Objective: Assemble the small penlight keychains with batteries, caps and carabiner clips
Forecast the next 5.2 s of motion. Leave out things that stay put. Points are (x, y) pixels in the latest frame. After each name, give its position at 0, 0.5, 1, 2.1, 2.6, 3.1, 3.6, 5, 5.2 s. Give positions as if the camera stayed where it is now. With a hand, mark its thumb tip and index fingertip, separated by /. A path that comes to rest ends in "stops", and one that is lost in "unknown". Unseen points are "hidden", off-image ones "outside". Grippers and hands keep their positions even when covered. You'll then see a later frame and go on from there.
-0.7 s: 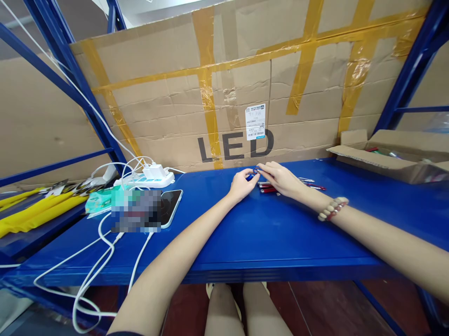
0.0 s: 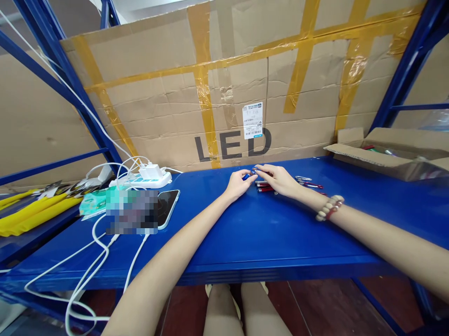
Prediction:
blue penlight body: (246, 175) (249, 178) (233, 171) (246, 173) (248, 176) (249, 178) (252, 180) (248, 178) (250, 175)
blue carabiner clip: (254, 170) (254, 171) (250, 188) hidden hidden hidden hidden hidden hidden
left hand: (257, 175)/(257, 176) (260, 180)/(260, 178) (239, 166)/(238, 166) (254, 174)/(255, 170) (256, 175)/(256, 171) (254, 178)/(256, 175) (254, 179)/(255, 179) (249, 181)/(249, 189) (254, 178)/(250, 186)
right hand: (257, 171)/(250, 170) (256, 171)/(249, 169) (248, 186)/(242, 187) (257, 167)/(255, 169) (257, 169)/(258, 171) (257, 171)/(258, 173) (255, 173)/(257, 175) (252, 177)/(254, 178) (255, 174)/(257, 175)

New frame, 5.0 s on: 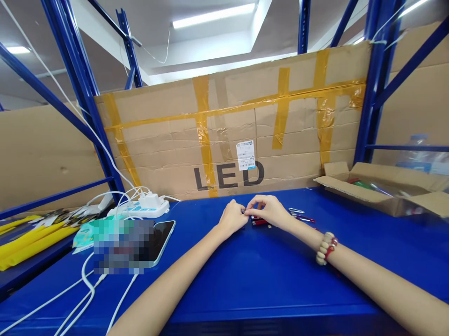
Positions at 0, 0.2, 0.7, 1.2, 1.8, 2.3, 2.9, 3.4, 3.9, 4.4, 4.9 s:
blue penlight body: (242, 211) (243, 208) (238, 218) (241, 225) (244, 234) (242, 231) (240, 226) (244, 232) (242, 236) (241, 234) (242, 231)
left hand: (244, 213)/(243, 222) (247, 211)/(243, 220) (244, 225)/(242, 226) (242, 226)/(244, 232) (244, 236)/(248, 243) (244, 233)/(250, 228) (241, 226)/(246, 233) (246, 232)/(251, 237) (246, 237)/(247, 239) (245, 236)/(247, 238) (246, 233)/(249, 234)
right hand: (245, 211)/(247, 211) (247, 208)/(250, 208) (240, 217)/(244, 217) (242, 224)/(248, 223) (250, 230)/(255, 239) (245, 228)/(253, 241) (247, 225)/(245, 218) (255, 221)/(250, 226) (253, 228)/(253, 234) (246, 233)/(248, 238) (246, 230)/(251, 236)

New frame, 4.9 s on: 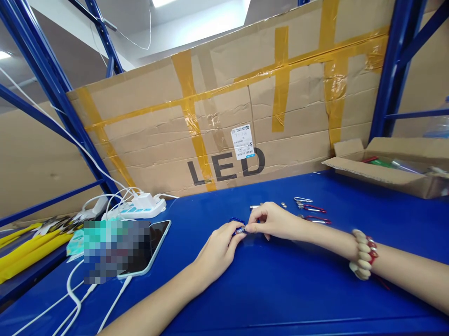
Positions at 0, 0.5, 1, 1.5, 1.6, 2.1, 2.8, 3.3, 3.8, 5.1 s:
blue penlight body: (239, 231) (242, 232) (241, 235) (240, 229) (240, 229) (229, 223) (218, 221) (225, 223) (228, 227) (233, 227)
blue carabiner clip: (237, 220) (237, 220) (237, 220) (237, 220) (238, 221) (242, 223) (242, 231) (241, 228) (242, 231) (236, 215)
left hand: (244, 233)/(248, 232) (243, 234)/(251, 236) (241, 237)/(248, 234) (241, 234)/(250, 224) (241, 232)/(249, 224) (234, 220)/(239, 225) (231, 218)/(224, 222) (238, 219)/(230, 229) (241, 222)/(233, 234) (248, 227)/(238, 237)
right hand: (243, 229)/(250, 235) (247, 231)/(251, 236) (247, 231)/(252, 243) (240, 227)/(252, 243) (240, 227)/(251, 242) (243, 221)/(247, 222) (244, 233)/(246, 235) (242, 228)/(236, 223) (243, 233)/(246, 232) (240, 223)/(234, 216)

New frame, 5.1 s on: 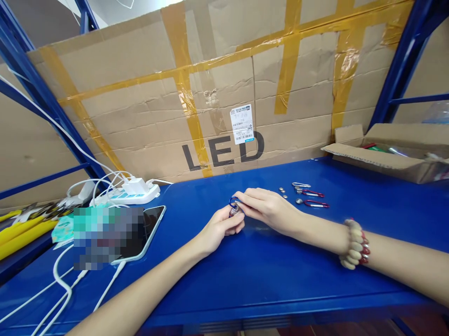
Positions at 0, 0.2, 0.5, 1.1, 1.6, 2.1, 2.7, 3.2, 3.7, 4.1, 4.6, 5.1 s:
blue penlight body: (232, 211) (229, 206) (228, 207) (221, 208) (221, 210) (219, 209) (220, 209) (217, 208) (218, 209) stops
left hand: (249, 211)/(238, 221) (242, 206)/(235, 215) (245, 208)/(237, 212) (244, 203)/(224, 205) (244, 204)/(224, 207) (241, 202)/(222, 206) (239, 201)/(224, 206) (238, 202)/(220, 205) (241, 204)/(221, 206) (243, 207)/(224, 208) stops

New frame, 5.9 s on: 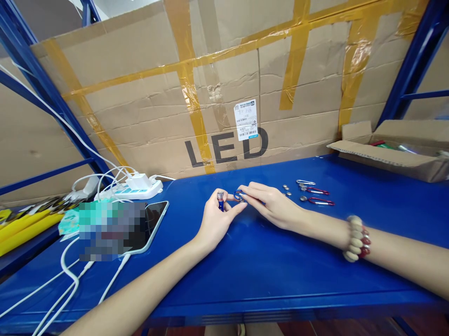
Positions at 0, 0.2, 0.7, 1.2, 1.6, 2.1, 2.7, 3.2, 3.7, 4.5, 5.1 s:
blue penlight body: (221, 203) (220, 203) (222, 204) (218, 202) (216, 201) (222, 205) (218, 194) (234, 200) (241, 204) (242, 208) (238, 208)
blue carabiner clip: (239, 194) (239, 194) (239, 196) (242, 193) (247, 213) stops
small silver end cap: (239, 198) (239, 198) (237, 199) (241, 197) (237, 196) (242, 193) (249, 190) (245, 196) (250, 203) stops
left hand: (247, 203)/(226, 203) (246, 200)/(224, 202) (248, 203)/(226, 204) (243, 203)/(224, 200) (240, 198)/(221, 199) (252, 209)/(225, 205) (222, 187)/(229, 198) (240, 200)/(247, 197) (243, 206)/(253, 203) (243, 210)/(255, 205) (244, 205)/(252, 206)
right hand: (245, 197)/(235, 196) (246, 197)/(235, 195) (245, 200)/(235, 197) (245, 197)/(236, 194) (244, 201)/(236, 199) (248, 206)/(241, 209) (247, 186)/(246, 190) (246, 193)/(247, 196) (249, 203)/(252, 203) (247, 207)/(249, 210) (246, 205)/(252, 206)

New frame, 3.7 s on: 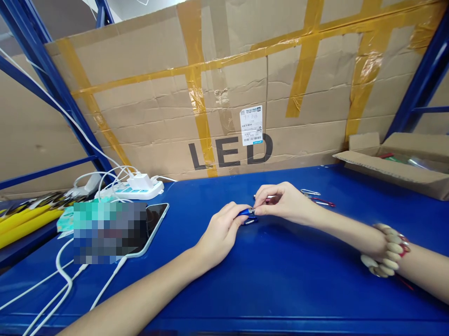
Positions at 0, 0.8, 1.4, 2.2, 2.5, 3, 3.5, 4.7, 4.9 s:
blue penlight body: (243, 213) (245, 217) (240, 216) (221, 206) (214, 203) (206, 198) (215, 204) (221, 209) (223, 210)
small silver end cap: (252, 211) (250, 215) (250, 212) (269, 212) (277, 212) (277, 212) (277, 212) hidden hidden
silver button battery: hidden hidden hidden (246, 190) (246, 190) (246, 190) (239, 185) (197, 210) (197, 207)
left hand: (245, 215)/(256, 212) (245, 219)/(258, 214) (247, 214)/(254, 215) (233, 199)/(228, 209) (225, 198)/(221, 202) (214, 195)/(213, 198) (225, 201)/(219, 209) (231, 207)/(236, 207) (231, 209)/(238, 207)
right hand: (252, 212)/(254, 212) (249, 217)/(251, 219) (249, 214)/(254, 215) (253, 224)/(252, 226) (259, 199)/(261, 203) (249, 192)/(250, 192) (248, 190)/(242, 189) (227, 206)/(216, 204) (228, 208)/(215, 202)

